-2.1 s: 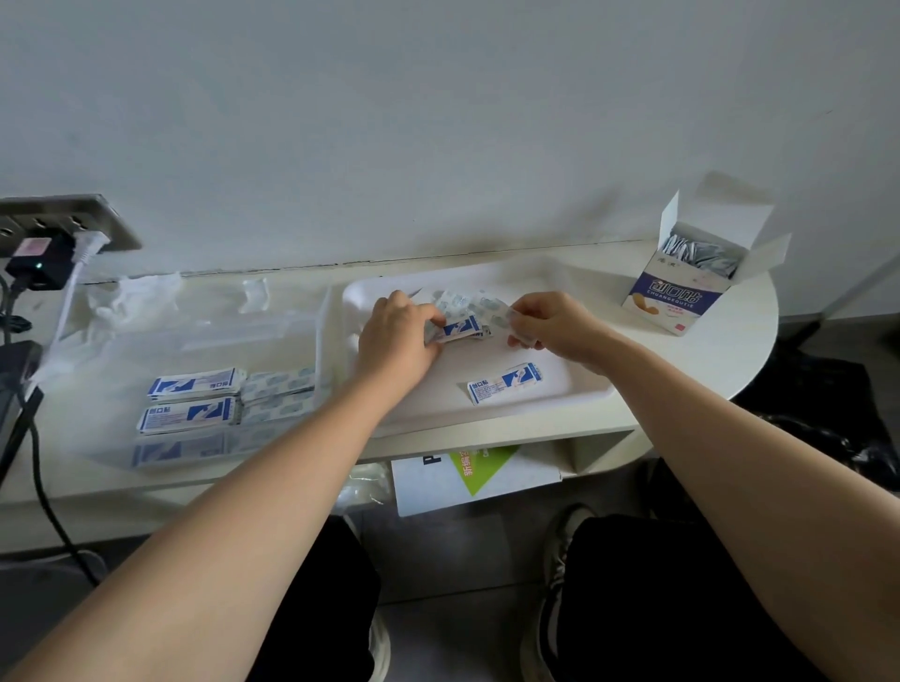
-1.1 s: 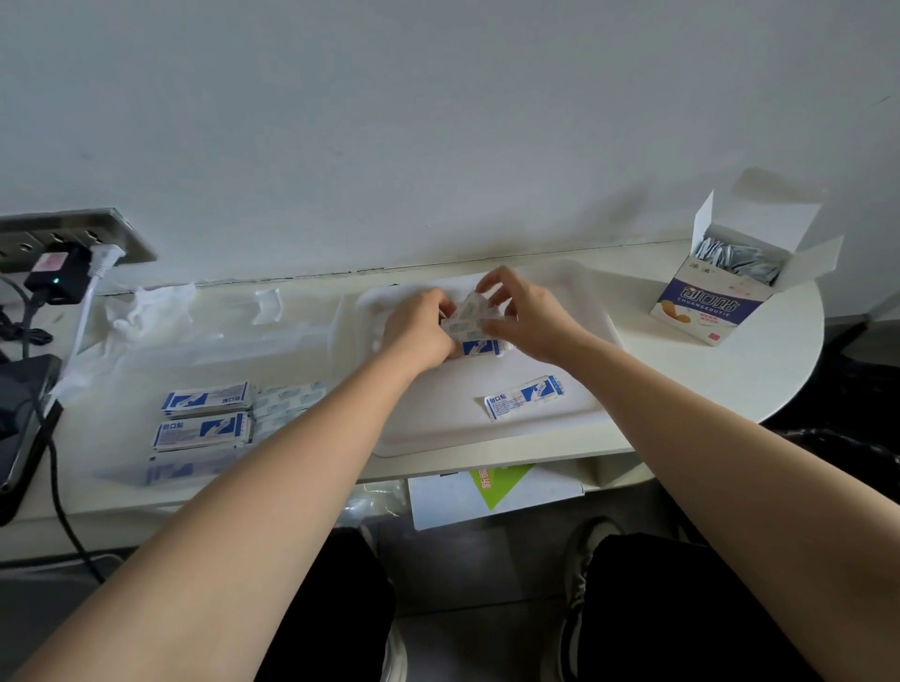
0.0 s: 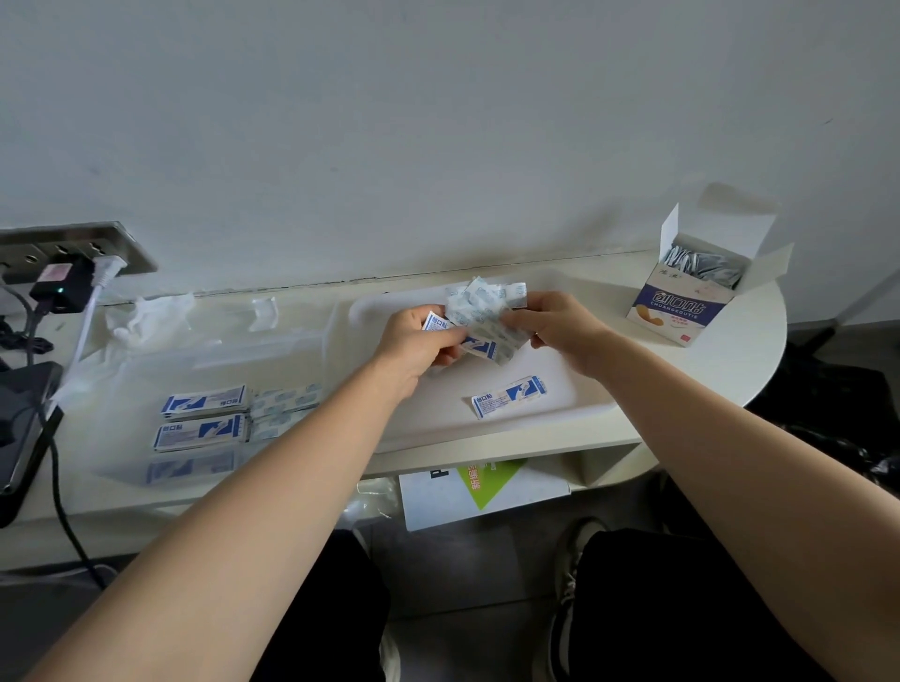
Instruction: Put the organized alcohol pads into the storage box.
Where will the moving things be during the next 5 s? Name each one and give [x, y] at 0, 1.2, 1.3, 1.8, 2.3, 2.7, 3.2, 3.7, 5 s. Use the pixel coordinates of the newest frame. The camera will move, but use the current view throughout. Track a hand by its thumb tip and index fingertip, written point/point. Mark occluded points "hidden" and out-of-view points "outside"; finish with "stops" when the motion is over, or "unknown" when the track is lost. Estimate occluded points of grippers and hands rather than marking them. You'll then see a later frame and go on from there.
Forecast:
stack of pale patterned packets: [485, 309] [498, 301] [484, 319] [496, 322] [500, 325] [501, 329] [501, 337] [511, 344] [505, 350]
left hand: [464, 337]/[462, 324] [471, 334]/[466, 326] [476, 338]/[473, 322] [478, 309]/[479, 311] [486, 319]/[484, 328] [480, 330]/[459, 358] [477, 335]/[462, 359] [487, 352]/[487, 330] [492, 349]/[491, 338]
right hand: [503, 318]/[498, 320] [521, 315]/[516, 319] [507, 338]/[504, 342] [524, 336]/[527, 343] [534, 336]/[525, 340] [525, 332]/[513, 323] [502, 344]/[513, 355] [531, 348]/[520, 330] [529, 355]/[522, 349]

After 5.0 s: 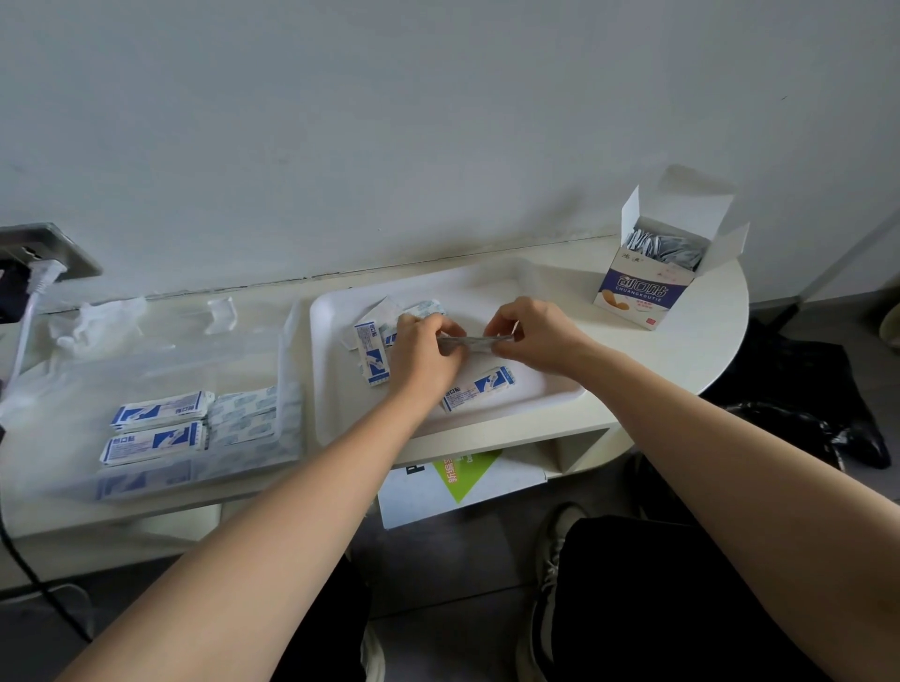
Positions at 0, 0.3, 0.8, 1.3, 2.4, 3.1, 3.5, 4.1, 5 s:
stack of pale patterned packets: [472, 342] [474, 328] [478, 340] [457, 306] [209, 389] [230, 396] [260, 395] [263, 396] [269, 397]
left hand: [459, 341]/[458, 330] [458, 333]/[455, 318] [450, 345]/[457, 348] [436, 308]/[441, 280] [201, 391]/[211, 388] [217, 386]/[226, 388] [245, 386]/[245, 388] [242, 386]/[227, 387] [272, 402]/[259, 382]
right hand: [497, 345]/[489, 339] [504, 330]/[497, 331] [501, 342]/[495, 338] [473, 308]/[477, 315] [255, 340]/[247, 339] [257, 346]/[245, 349] [266, 362]/[268, 337] stops

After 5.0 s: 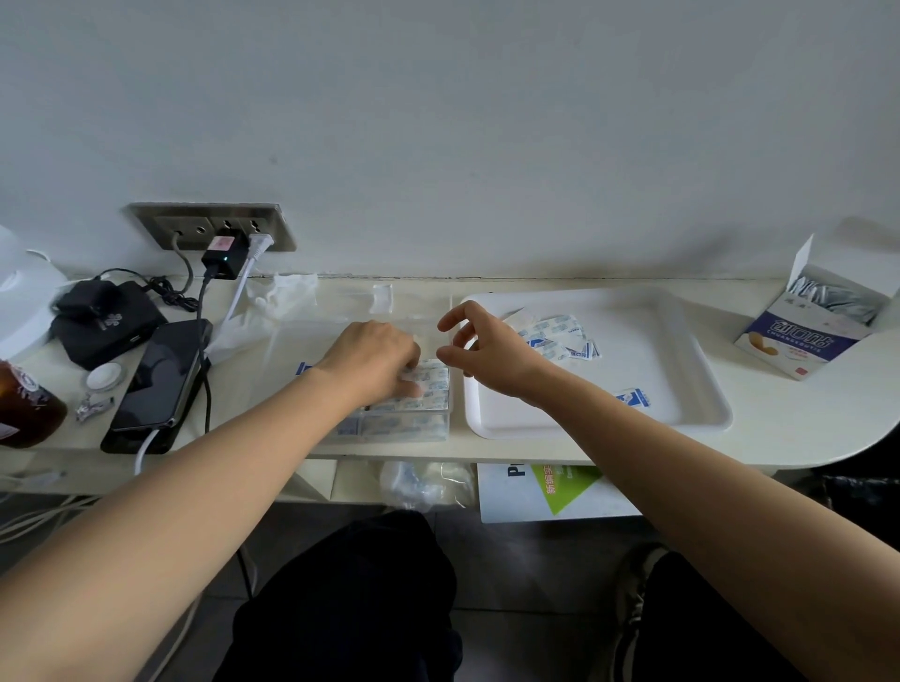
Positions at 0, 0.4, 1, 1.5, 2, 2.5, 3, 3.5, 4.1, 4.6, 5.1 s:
small bunch of pale patterned packets: [553, 333] [553, 333] [553, 333] [553, 333] [553, 333] [553, 333] [553, 333] [560, 331] [558, 339] [560, 335] [571, 350]
blue and white packet: [630, 399] [630, 399] [630, 399] [630, 399] [630, 399] [638, 404] [621, 367] [636, 375] [642, 381] stops
left hand: [425, 381]/[414, 362] [422, 371]/[423, 351] [421, 364]/[417, 353] [434, 314]/[425, 320] [504, 352]/[520, 333] [502, 354]/[514, 342] [544, 363]/[549, 360] [545, 342]/[544, 309] [543, 350]/[539, 331] [517, 322]/[518, 324] [537, 319]/[549, 315]
right hand: [437, 347]/[440, 326] [437, 346]/[440, 326] [438, 348]/[441, 327] [495, 328]/[488, 317] [588, 415]/[584, 384] [593, 411]/[596, 394] [558, 377]/[564, 368] [609, 378]/[607, 351] [572, 365]/[582, 341] [603, 352]/[595, 347] [609, 374]/[594, 368]

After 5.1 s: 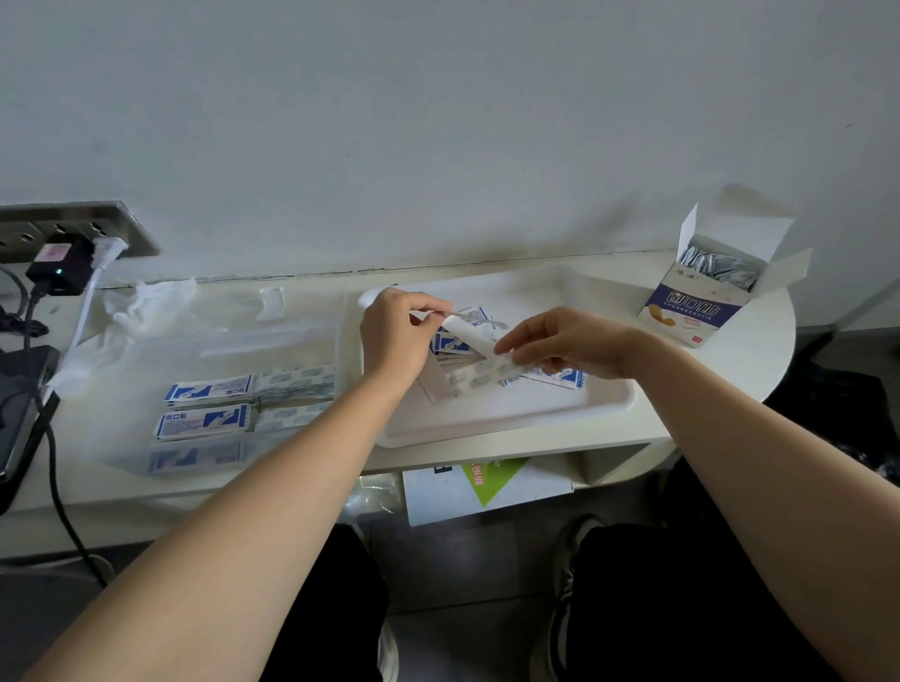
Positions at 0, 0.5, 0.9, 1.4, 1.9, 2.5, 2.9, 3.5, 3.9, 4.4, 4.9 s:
small bunch of pale patterned packets: [475, 342] [492, 309] [517, 297] [523, 304] [493, 343] [502, 339] [509, 329] [506, 331] [505, 333] [482, 355] [492, 347]
left hand: [438, 311]/[450, 306] [443, 319]/[461, 303] [482, 377]/[484, 322] [467, 293]/[473, 294] [502, 313]/[499, 335] [428, 376]/[453, 370] [431, 361]/[447, 368] [434, 353]/[426, 358] [458, 352]/[468, 341] [480, 322]/[468, 340] [446, 312]/[459, 316]
right hand: [516, 363]/[500, 358] [515, 320]/[520, 319] [541, 308]/[536, 296] [548, 311]/[541, 309] [521, 328]/[511, 325] [536, 331]/[528, 332] [537, 326]/[531, 329] [533, 326]/[529, 332] [532, 331]/[526, 336] [512, 343]/[507, 345] [519, 345]/[521, 349]

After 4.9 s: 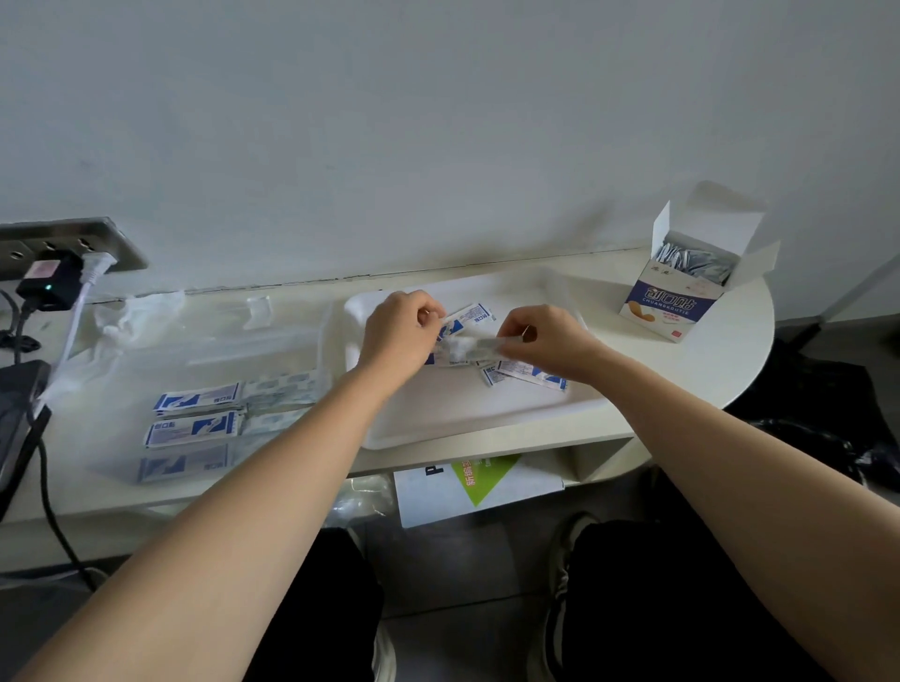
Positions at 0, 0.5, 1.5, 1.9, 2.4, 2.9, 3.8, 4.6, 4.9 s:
small bunch of pale patterned packets: [474, 347] [512, 292] [502, 300] [466, 338] [456, 365] [444, 369] [304, 331] [286, 417] [279, 418]
left hand: [429, 315]/[442, 318] [447, 322]/[449, 320] [457, 329]/[453, 322] [418, 337]/[453, 338] [428, 367]/[441, 360] [423, 378]/[430, 367] [283, 322]/[297, 331] [274, 400]/[278, 401] [276, 380]/[273, 384]
right hand: [501, 345]/[503, 349] [532, 308]/[531, 319] [524, 308]/[523, 316] [498, 335]/[499, 337] [476, 365]/[468, 354] [480, 373]/[470, 363] [351, 317]/[338, 311] [303, 363]/[293, 362] [326, 342]/[314, 344]

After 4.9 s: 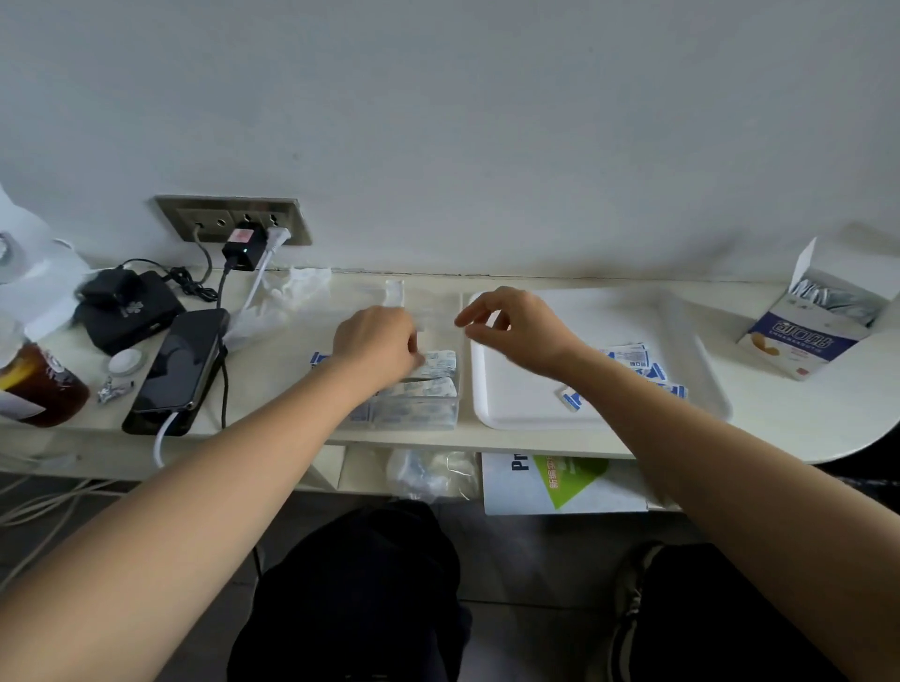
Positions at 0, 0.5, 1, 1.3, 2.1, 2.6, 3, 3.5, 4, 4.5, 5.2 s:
stack of blue and white packets: [633, 368] [633, 368] [651, 362] [651, 364] [709, 362] [702, 365] [713, 359] [714, 357] [738, 357] [735, 352] [672, 357]
left hand: [418, 353]/[413, 355] [560, 353]/[568, 330] [557, 373]/[540, 340] [559, 376]/[545, 359] [626, 384]/[622, 370] [622, 391]/[614, 352] [622, 392]/[608, 364] [621, 370]/[610, 377] [626, 349]/[641, 339] [613, 359]/[637, 333] [581, 370]/[573, 351]
right hand: [471, 325]/[459, 325] [608, 371]/[608, 337] [605, 375]/[611, 343] [601, 384]/[600, 356] [658, 373]/[655, 346] [638, 397]/[634, 356] [637, 395]/[649, 368] [634, 395]/[643, 375] [637, 390]/[642, 384] [641, 353]/[621, 367] [634, 370]/[622, 351]

